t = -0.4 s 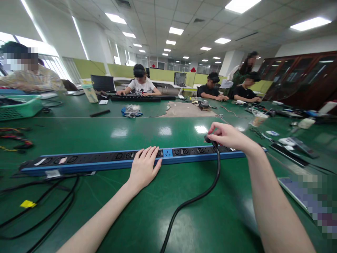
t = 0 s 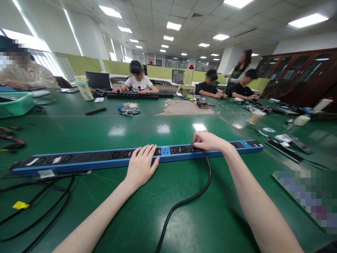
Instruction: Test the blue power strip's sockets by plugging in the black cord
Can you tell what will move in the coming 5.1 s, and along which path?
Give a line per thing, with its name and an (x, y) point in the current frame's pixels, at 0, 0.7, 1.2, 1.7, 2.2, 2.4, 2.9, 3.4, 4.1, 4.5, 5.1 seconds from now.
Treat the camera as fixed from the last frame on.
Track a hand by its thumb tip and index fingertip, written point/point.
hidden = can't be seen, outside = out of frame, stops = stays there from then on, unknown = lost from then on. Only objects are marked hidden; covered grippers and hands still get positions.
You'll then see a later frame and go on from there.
black power cord with plug: (196, 146) (194, 147) (193, 148) (192, 148) (193, 148) (193, 148) (192, 148) (192, 148) (212, 134) (214, 142) (210, 146)
right hand: (196, 145)/(196, 143) (193, 144)/(193, 143) (192, 145)/(196, 145) (191, 146)/(195, 148) (191, 147)/(195, 149) (191, 146)/(195, 148) (190, 147)/(195, 149) (190, 147)/(196, 150) (210, 134)/(218, 138) (212, 140)/(212, 140) (214, 151)/(209, 145)

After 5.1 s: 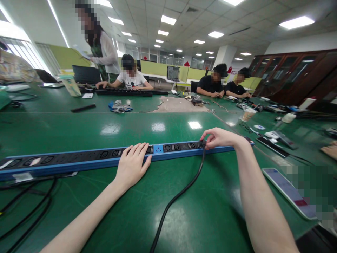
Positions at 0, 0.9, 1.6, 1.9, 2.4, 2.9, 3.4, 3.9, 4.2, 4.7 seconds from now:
black power cord with plug: (203, 143) (201, 133) (200, 137) (199, 139) stops
right hand: (206, 149)/(202, 142) (199, 131)/(203, 133) (200, 135)/(202, 133) (199, 136)/(202, 134) (197, 139)/(204, 141) (196, 138)/(202, 139) (197, 138)/(202, 142) (198, 141)/(204, 144) stops

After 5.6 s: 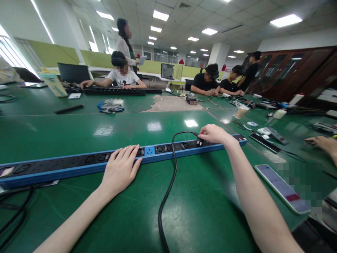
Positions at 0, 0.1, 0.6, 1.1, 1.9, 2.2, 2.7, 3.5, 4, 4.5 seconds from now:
black power cord with plug: (200, 140) (200, 140) (198, 137) (190, 134) (210, 138) (210, 139) (211, 141) stops
right hand: (199, 137)/(202, 139) (199, 138)/(200, 139) (193, 128)/(198, 133) (189, 136)/(190, 131) (214, 141)/(209, 137) (213, 143)/(210, 138) (207, 141)/(211, 141) (207, 140)/(211, 140) (207, 141)/(212, 142) (207, 141)/(212, 144)

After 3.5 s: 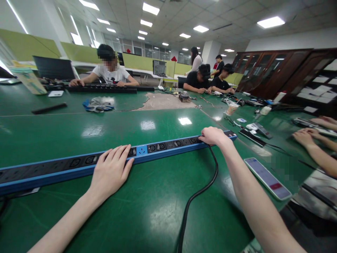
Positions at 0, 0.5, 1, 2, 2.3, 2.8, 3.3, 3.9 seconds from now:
black power cord with plug: (203, 140) (203, 140) (202, 139) (203, 140) (210, 125) (222, 127) (235, 125) (223, 134)
left hand: (133, 161)/(133, 145) (133, 161)/(132, 146) (133, 161)/(132, 146) (133, 161)/(133, 145) (133, 161)/(133, 145) (155, 159)/(158, 145) (182, 152)/(185, 140) (181, 153)/(185, 140)
right hand: (199, 137)/(204, 137) (200, 138)/(204, 139) (200, 138)/(205, 141) (200, 139)/(205, 141) (209, 122)/(214, 128) (221, 126)/(223, 124) (232, 124)/(234, 127) (220, 134)/(223, 133)

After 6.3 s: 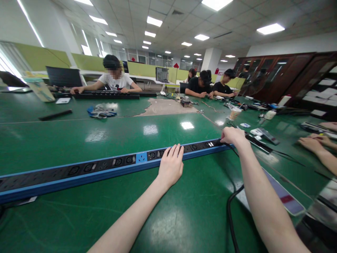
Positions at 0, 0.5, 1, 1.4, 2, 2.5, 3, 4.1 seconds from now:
black power cord with plug: (223, 142) (223, 142) (223, 141) (226, 132) (228, 140) stops
right hand: (222, 141)/(224, 137) (222, 142)/(224, 139) (221, 142)/(225, 141) (226, 132)/(230, 132) (227, 140)/(230, 138) stops

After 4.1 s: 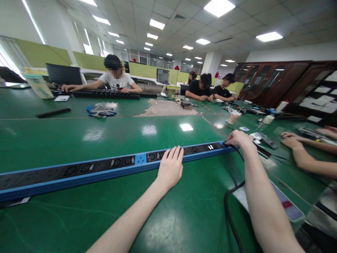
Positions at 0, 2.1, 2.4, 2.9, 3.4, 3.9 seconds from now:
black power cord with plug: (228, 143) hidden (231, 139) (230, 140) (240, 134) (234, 138)

